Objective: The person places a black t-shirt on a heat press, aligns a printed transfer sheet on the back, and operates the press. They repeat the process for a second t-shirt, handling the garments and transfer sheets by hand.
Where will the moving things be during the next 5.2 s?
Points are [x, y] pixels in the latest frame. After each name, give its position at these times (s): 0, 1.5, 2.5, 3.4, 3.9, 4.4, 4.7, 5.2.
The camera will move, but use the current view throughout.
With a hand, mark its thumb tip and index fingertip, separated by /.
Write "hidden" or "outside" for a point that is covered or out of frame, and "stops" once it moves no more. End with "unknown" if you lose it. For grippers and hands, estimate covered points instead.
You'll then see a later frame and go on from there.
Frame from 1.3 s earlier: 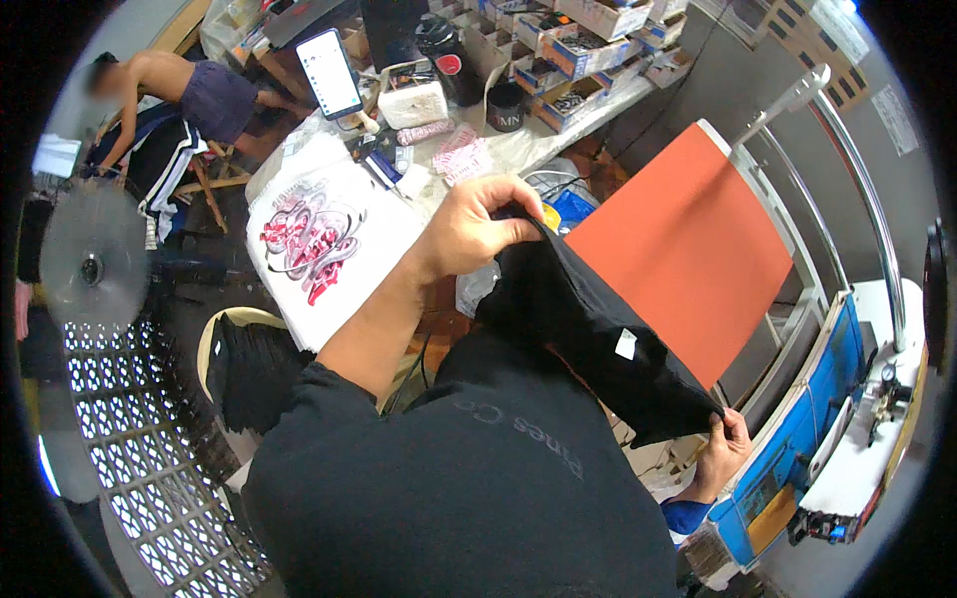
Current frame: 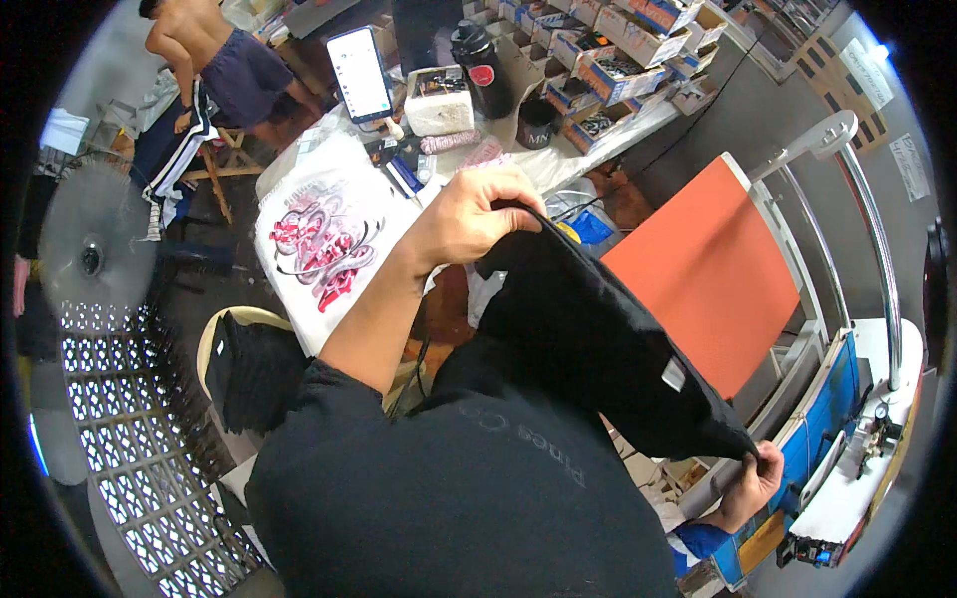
plain black t-shirt: [606, 344] hidden [652, 316] [667, 328] [753, 354] [669, 303] [682, 290] [693, 293]
left hand: [531, 225]/[536, 214] [382, 110]/[376, 117] [414, 145]/[425, 150] [649, 189]/[647, 184] [684, 98]/[652, 89] [687, 140]/[684, 139] [717, 149]/[723, 135] [691, 297]/[719, 283]

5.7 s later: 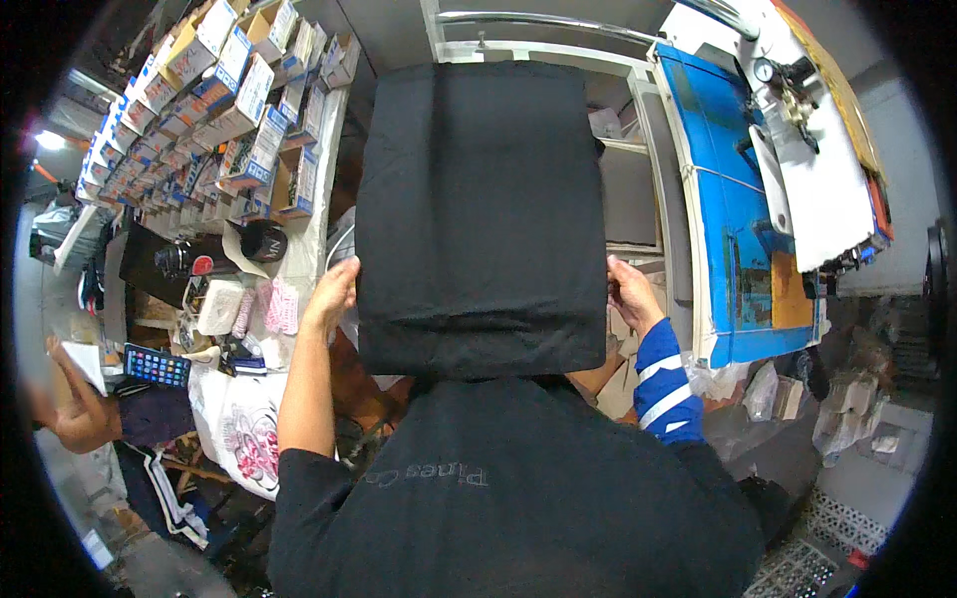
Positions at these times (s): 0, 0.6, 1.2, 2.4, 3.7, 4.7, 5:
plain black t-shirt: [481, 224] [480, 223] [484, 228] [491, 241] [485, 218] [487, 206] [487, 200]
left hand: [367, 267]/[375, 267] [343, 289]/[350, 290] [351, 296]/[350, 296] [348, 308]/[358, 319] [374, 120]/[390, 123] [370, 98]/[364, 103] [469, 89]/[467, 83]
right hand: [609, 259]/[593, 264] [623, 295]/[622, 302] [630, 293]/[625, 300] [627, 310]/[614, 307] [584, 107]/[571, 116] [601, 98]/[612, 108] [493, 91]/[504, 83]

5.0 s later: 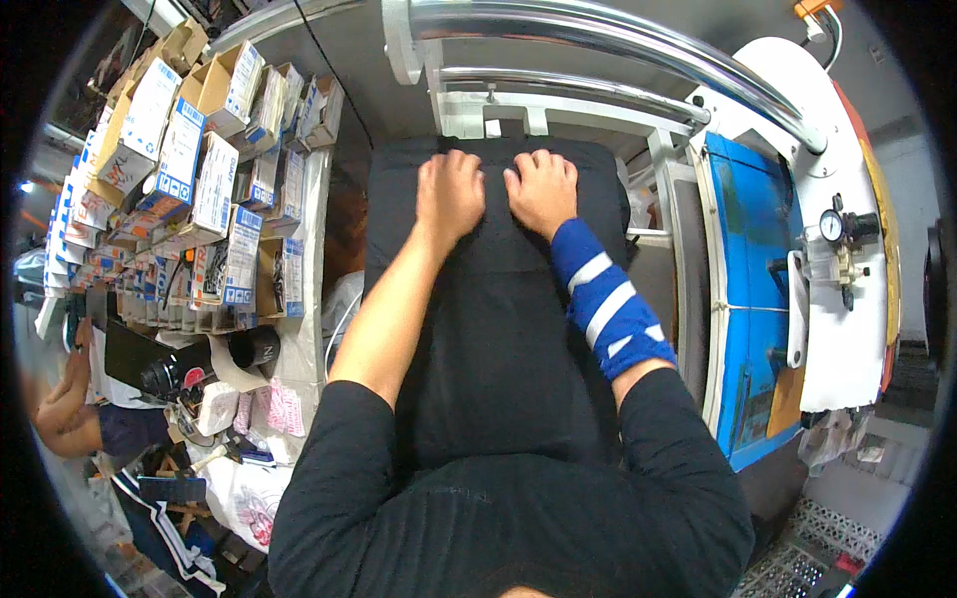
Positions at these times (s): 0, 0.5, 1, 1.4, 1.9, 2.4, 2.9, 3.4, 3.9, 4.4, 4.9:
small pink-lettered transfer strip: hidden hidden hidden hidden hidden hidden hidden hidden [265, 401] [263, 384] [535, 371]
left hand: [480, 173]/[477, 164] [478, 295]/[465, 254] [365, 406]/[371, 396] [367, 422]/[372, 410] [351, 421]/[358, 410] [493, 447]/[496, 415] [277, 404]/[265, 401] [278, 393]/[267, 391] [266, 400]/[259, 401] [259, 390]/[259, 389] [515, 348]/[518, 336]
right hand: [507, 174]/[520, 162] [506, 283]/[527, 242] [624, 398]/[614, 389] [642, 400]/[633, 391] [636, 400]/[626, 394] [528, 426]/[523, 401] [575, 422]/[577, 415] [569, 407]/[571, 403] [567, 410]/[568, 405] [568, 417]/[568, 414] [553, 365]/[553, 359]

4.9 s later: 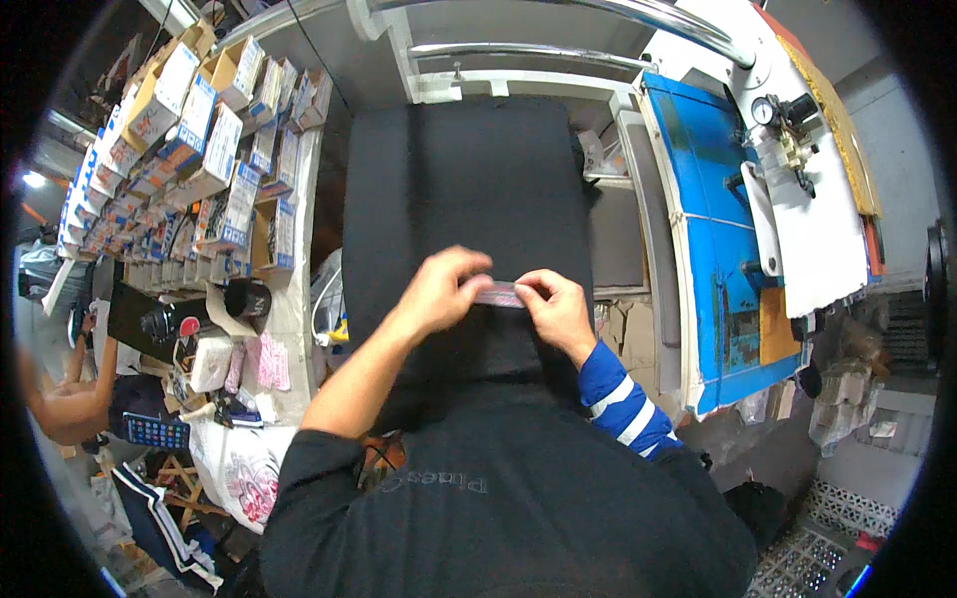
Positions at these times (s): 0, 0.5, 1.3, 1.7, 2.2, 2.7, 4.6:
small pink-lettered transfer strip: [501, 295] [527, 178] [514, 160] [513, 162] [513, 163] [512, 164] hidden
left hand: [478, 270]/[482, 260] [460, 120]/[469, 115] [496, 196]/[491, 167] stops
right hand: [519, 289]/[519, 284] [546, 174]/[550, 163] [514, 196]/[528, 169] [522, 195]/[532, 171] [558, 150]/[577, 135] [524, 206]/[535, 176] unknown

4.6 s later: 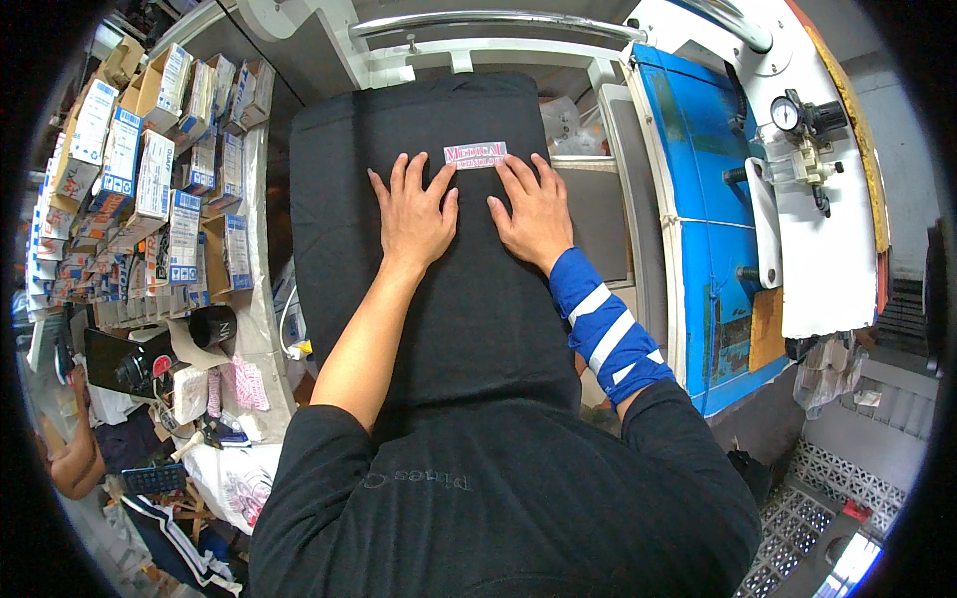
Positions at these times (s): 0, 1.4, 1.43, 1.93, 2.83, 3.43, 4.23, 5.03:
blue and white heat press head: [757, 220] [757, 220] [757, 220] [757, 220] [757, 220] [757, 220] [757, 227] [765, 238]

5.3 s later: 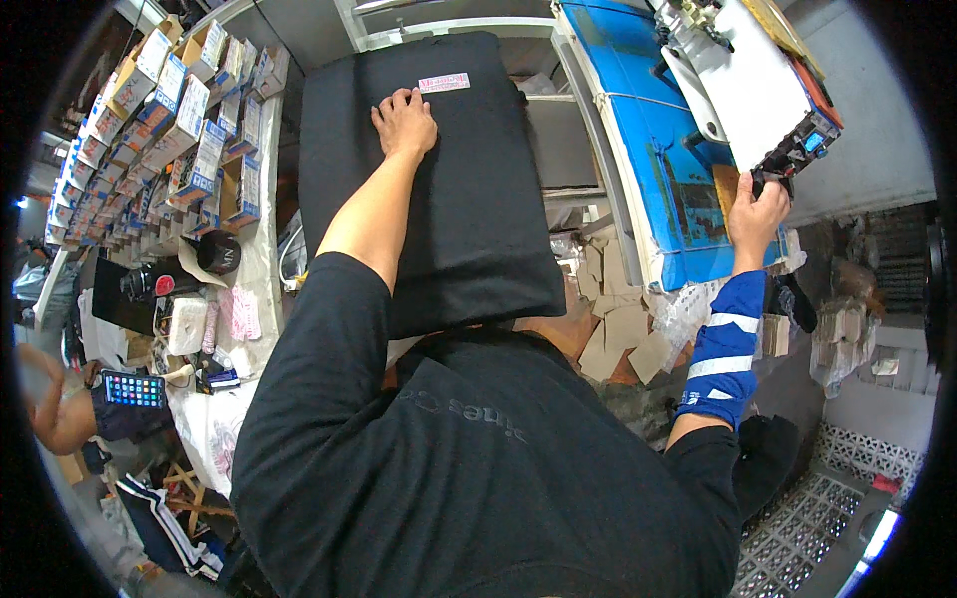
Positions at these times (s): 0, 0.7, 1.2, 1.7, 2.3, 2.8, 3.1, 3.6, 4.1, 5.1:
blue and white heat press head: [700, 111] [693, 107] [549, 112] [451, 127] [443, 143] [426, 195] hidden hidden hidden hidden
left hand: [426, 106]/[415, 91] [425, 107]/[415, 91] [315, 211]/[306, 192] [347, 409]/[343, 401] [421, 409]/[419, 408] [466, 568]/[460, 575] [537, 583]/[546, 591] [586, 557]/[587, 569] [587, 553]/[590, 563] [589, 546]/[592, 557]
right hand: [742, 172]/[760, 178] [734, 176]/[753, 183] [608, 183]/[699, 124] [475, 169]/[552, 73] [462, 182]/[481, 156] [356, 240]/[393, 202] [369, 531]/[344, 534] [557, 565]/[560, 569] [555, 569]/[554, 573] outside

